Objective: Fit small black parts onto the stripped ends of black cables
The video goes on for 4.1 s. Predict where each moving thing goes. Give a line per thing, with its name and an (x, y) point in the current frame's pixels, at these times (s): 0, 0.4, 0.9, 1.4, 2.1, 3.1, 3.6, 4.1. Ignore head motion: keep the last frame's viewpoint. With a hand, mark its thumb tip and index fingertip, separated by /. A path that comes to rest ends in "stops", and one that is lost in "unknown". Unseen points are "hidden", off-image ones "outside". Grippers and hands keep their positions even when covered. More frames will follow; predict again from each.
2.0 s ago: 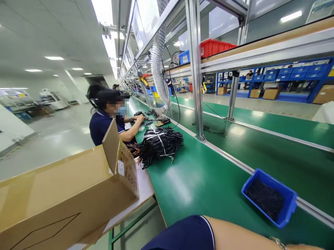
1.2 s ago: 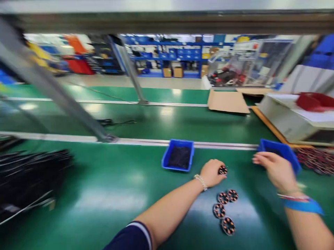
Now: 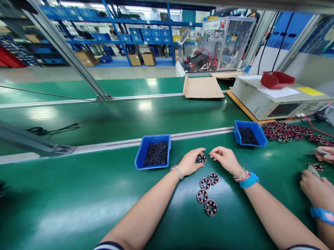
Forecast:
round copper-wound stator: (201, 158) (196, 154) (191, 149) stops
round copper-wound stator: (213, 178) (213, 178) (213, 177) (203, 161) (203, 161) (204, 160) (203, 161) (204, 154)
left hand: (203, 166)/(206, 150) (200, 159)/(202, 149) (215, 185)/(219, 175) (209, 168)/(205, 159) (209, 168)/(205, 159) (207, 166)/(207, 157) (206, 166)/(205, 154) (204, 159)/(202, 152)
right hand: (212, 154)/(211, 154) (213, 152)/(213, 153) (215, 149)/(216, 150) (211, 155)/(211, 155) (210, 156)/(211, 156) (209, 158)/(206, 161) (208, 164)/(203, 158) (208, 159)/(205, 152)

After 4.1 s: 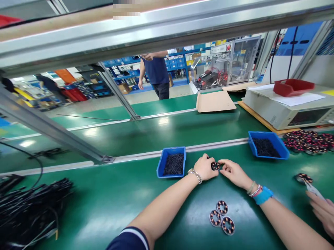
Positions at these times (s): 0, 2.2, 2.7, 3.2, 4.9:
round copper-wound stator: (216, 165) (151, 147) stops
round copper-wound stator: (222, 207) (212, 180) (210, 182) (212, 181) (197, 165)
left hand: (218, 171)/(215, 164) (215, 192)/(217, 172) (214, 190)/(217, 187) (215, 191)/(216, 180) (201, 192)/(209, 183)

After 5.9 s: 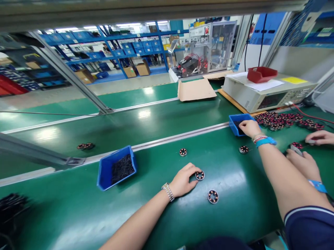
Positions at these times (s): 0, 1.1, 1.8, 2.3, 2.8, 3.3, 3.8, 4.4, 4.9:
round copper-wound stator: (199, 175) (194, 168) (193, 167) (192, 167) (191, 167) (190, 166) (189, 166) (183, 146) (160, 145)
left hand: (197, 181)/(203, 171) (201, 175)/(200, 165) (200, 175)/(199, 165) (200, 174)/(199, 165) (200, 175)/(199, 165) (198, 173)/(197, 165) (198, 173)/(197, 165) (185, 150)/(185, 145) (177, 137)/(175, 129)

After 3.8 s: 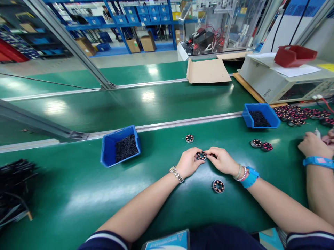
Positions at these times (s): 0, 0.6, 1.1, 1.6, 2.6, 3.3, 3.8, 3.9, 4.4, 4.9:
round copper-wound stator: (201, 156) (196, 132) (168, 127) (130, 120) stops
round copper-wound stator: (218, 186) (218, 186) (218, 186) (216, 181) (204, 161) (204, 162) (204, 160) (204, 161) (205, 161) (205, 175)
round copper-wound stator: (256, 143) (256, 143) (256, 143) (256, 143) (256, 143) (256, 143) (256, 143) (256, 143) (256, 143) (231, 142)
left hand: (204, 162)/(203, 154) (192, 136)/(192, 132) (184, 122)/(183, 113) (218, 189)/(227, 176) (208, 170)/(208, 159) (209, 170)/(207, 160) (206, 168)/(207, 158) (206, 168)/(207, 158) (207, 169)/(208, 159) (202, 160)/(203, 148)
right hand: (208, 155)/(203, 157) (252, 119)/(250, 116) (254, 122)/(251, 122) (255, 120)/(257, 120) (217, 152)/(215, 154) (209, 154)/(210, 155) (212, 159)/(211, 162) (211, 157)/(210, 161) (214, 159)/(209, 160) (236, 146)/(230, 145)

